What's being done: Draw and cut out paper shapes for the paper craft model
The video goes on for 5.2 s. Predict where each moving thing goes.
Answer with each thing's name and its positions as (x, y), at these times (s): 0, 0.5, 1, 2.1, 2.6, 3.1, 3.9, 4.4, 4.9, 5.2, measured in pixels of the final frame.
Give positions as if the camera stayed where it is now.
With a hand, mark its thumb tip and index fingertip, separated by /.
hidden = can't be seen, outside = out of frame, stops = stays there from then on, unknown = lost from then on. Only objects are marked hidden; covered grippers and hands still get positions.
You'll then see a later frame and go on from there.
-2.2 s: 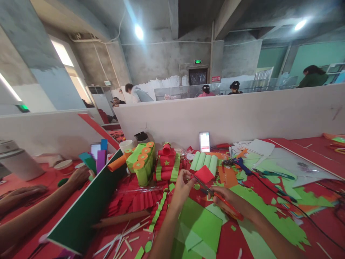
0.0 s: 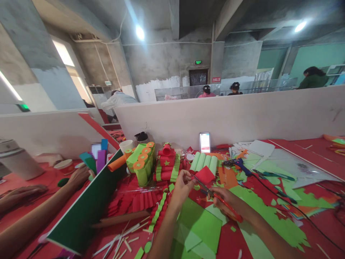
small red paper piece: (204, 176) (203, 175) (203, 173) (201, 171) (198, 169) (198, 169) (201, 171) (204, 174) (204, 175) (208, 179)
left hand: (198, 180)/(190, 178) (197, 179)/(191, 177) (196, 176)/(193, 180) (197, 176)/(195, 182) (197, 176)/(195, 182) (198, 176)/(195, 183) (200, 179)/(197, 185) (203, 182)/(199, 186) (207, 187)/(203, 191) (207, 187)/(203, 191)

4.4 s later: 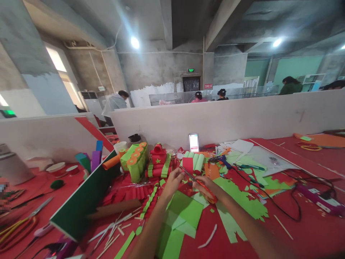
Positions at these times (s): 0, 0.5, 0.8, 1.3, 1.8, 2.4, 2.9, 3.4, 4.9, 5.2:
orange-handled scissors: (197, 183) (200, 182) (201, 182) (202, 177) (203, 176) (203, 176) (205, 173) (204, 175) (201, 182) (200, 182)
small red paper piece: (188, 166) (188, 168) (191, 171) (188, 179) (195, 183) (197, 181) (196, 176) (196, 176) (186, 175) (193, 175)
left hand: (187, 173)/(184, 177) (190, 177)/(187, 181) (190, 177)/(187, 181) (191, 176)/(186, 180) (198, 186)/(196, 187) (200, 186)/(195, 185) (198, 187)/(196, 187) (199, 186)/(196, 187) (184, 170)/(182, 172) (188, 172)/(186, 174)
right hand: (191, 184)/(196, 188) (196, 185)/(199, 190) (197, 184)/(202, 190) (199, 178)/(201, 186) (195, 185)/(197, 178) (197, 188)/(197, 179) (200, 183)/(200, 175) (200, 185)/(199, 176) (196, 188)/(200, 187) (196, 187)/(199, 188)

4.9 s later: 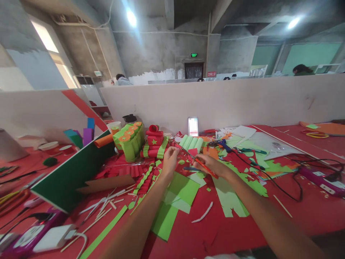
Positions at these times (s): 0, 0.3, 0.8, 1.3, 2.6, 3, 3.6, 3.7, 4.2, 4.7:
small red paper piece: (182, 154) (189, 154) stops

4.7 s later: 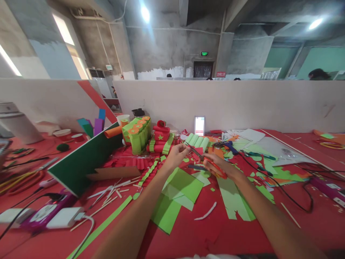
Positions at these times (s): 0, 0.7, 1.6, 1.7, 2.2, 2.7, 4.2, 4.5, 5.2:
left hand: (192, 148)/(189, 153) (193, 148)/(189, 153) (192, 147)/(188, 151) (192, 147)/(188, 151) (191, 146)/(187, 150) (191, 147)/(188, 151) (200, 159)/(197, 163) stops
right hand: (200, 161)/(202, 165) (200, 162)/(204, 167) (200, 158)/(203, 165) (199, 158)/(202, 165) (198, 158)/(199, 165) (197, 158)/(199, 165) (196, 165)/(197, 156) (197, 163)/(199, 155) (199, 160)/(200, 152)

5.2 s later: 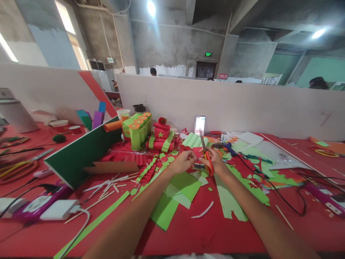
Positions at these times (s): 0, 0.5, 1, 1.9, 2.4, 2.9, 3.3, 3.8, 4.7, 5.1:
orange-handled scissors: (206, 153) (207, 153) (204, 153) (200, 157) stops
left hand: (200, 159)/(195, 162) (200, 159)/(195, 162) (193, 148)/(190, 152) (189, 145)/(187, 148) stops
right hand: (198, 160)/(200, 152) (199, 159)/(200, 152) (199, 158)/(199, 156) (197, 158)/(198, 164) stops

